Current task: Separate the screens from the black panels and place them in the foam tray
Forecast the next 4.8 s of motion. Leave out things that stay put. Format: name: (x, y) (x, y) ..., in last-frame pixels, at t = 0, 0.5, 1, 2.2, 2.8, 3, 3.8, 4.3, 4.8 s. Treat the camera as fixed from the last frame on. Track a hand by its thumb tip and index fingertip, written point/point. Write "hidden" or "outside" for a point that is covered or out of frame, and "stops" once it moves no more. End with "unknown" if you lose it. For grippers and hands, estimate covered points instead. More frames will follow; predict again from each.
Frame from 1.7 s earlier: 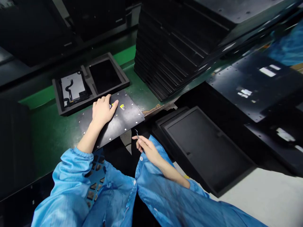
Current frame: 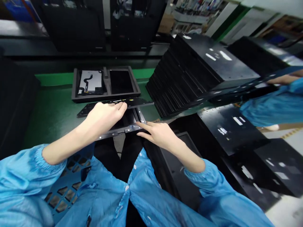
small stack of black panels with yellow stickers: (116, 110) (117, 111) (117, 117) (116, 117) (120, 108) (121, 113) (120, 119) (119, 120) (119, 113)
metal tweezers: (134, 129) (130, 126) (165, 132) (148, 120) (157, 100) (157, 112) (145, 115) (145, 115) (156, 111)
left hand: (113, 114)/(123, 110) (114, 112)/(121, 108) (117, 132)/(129, 125) (109, 137)/(112, 122) (106, 124)/(108, 112) (107, 134)/(113, 122) (103, 134)/(91, 126) (107, 139)/(88, 125) (101, 128)/(87, 115)
right hand: (138, 132)/(136, 122) (128, 132)/(127, 123) (158, 134)/(155, 137) (143, 122)/(143, 117) (152, 103)/(147, 101) (151, 114)/(147, 109) (144, 118)/(141, 120) (144, 118)/(141, 118) (146, 117)/(147, 105)

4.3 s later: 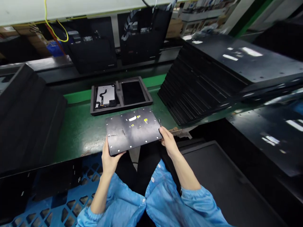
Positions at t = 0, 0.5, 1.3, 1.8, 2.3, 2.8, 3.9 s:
small stack of black panels with yellow stickers: (134, 130) (133, 125) (126, 107) (131, 125) (129, 129) (128, 127) (132, 128)
metal tweezers: (160, 124) (172, 120) (159, 96) (163, 107) (164, 110) stops
left hand: (123, 150)/(105, 136) (116, 140)/(104, 128) (109, 114)/(101, 108) (116, 142)/(105, 130) (116, 151)/(107, 140) (114, 140)/(103, 130) (113, 136)/(103, 127)
right hand: (159, 128)/(156, 127) (160, 129)/(161, 114) (161, 102)/(159, 95) (164, 109)/(156, 109) (157, 124)/(155, 117) (157, 125)/(157, 119) (154, 128)/(156, 120)

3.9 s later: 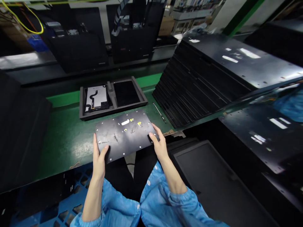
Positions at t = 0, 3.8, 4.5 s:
small stack of black panels with yellow stickers: (126, 134) (148, 181) (123, 132)
left hand: (105, 144)/(94, 134) (128, 173)/(127, 165) (100, 145)/(102, 134)
right hand: (150, 133)/(151, 124) (164, 174)/(160, 164) (132, 120)/(130, 126)

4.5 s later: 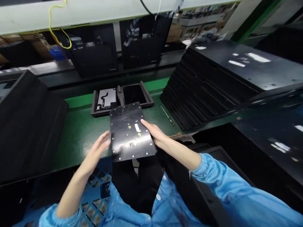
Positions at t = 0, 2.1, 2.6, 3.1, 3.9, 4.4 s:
tall stack of large black panels: (225, 85) (243, 75) (264, 66) (272, 64) (271, 63) (273, 61)
left hand: (111, 141)/(112, 132) (184, 93)/(186, 93) unknown
right hand: (140, 120)/(138, 126) (224, 117)/(226, 117) (255, 106)/(248, 105) (264, 101)/(256, 102) (270, 101)/(264, 99) (225, 104)/(250, 103)

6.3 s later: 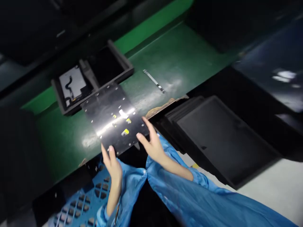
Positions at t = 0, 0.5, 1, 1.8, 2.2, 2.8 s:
small stack of black panels with yellow stickers: (115, 119) (125, 135) (166, 132) (201, 72) (193, 57) (192, 51)
left hand: (110, 144)/(104, 138) (116, 149)/(123, 143) (158, 143)/(157, 136) (175, 135)/(176, 133) (167, 146)/(167, 145) (166, 148)/(168, 146)
right hand: (139, 134)/(144, 117) (152, 141)/(150, 132) (195, 141)/(189, 131) (233, 85)/(218, 85) (221, 62)/(198, 66) (183, 79)/(208, 62)

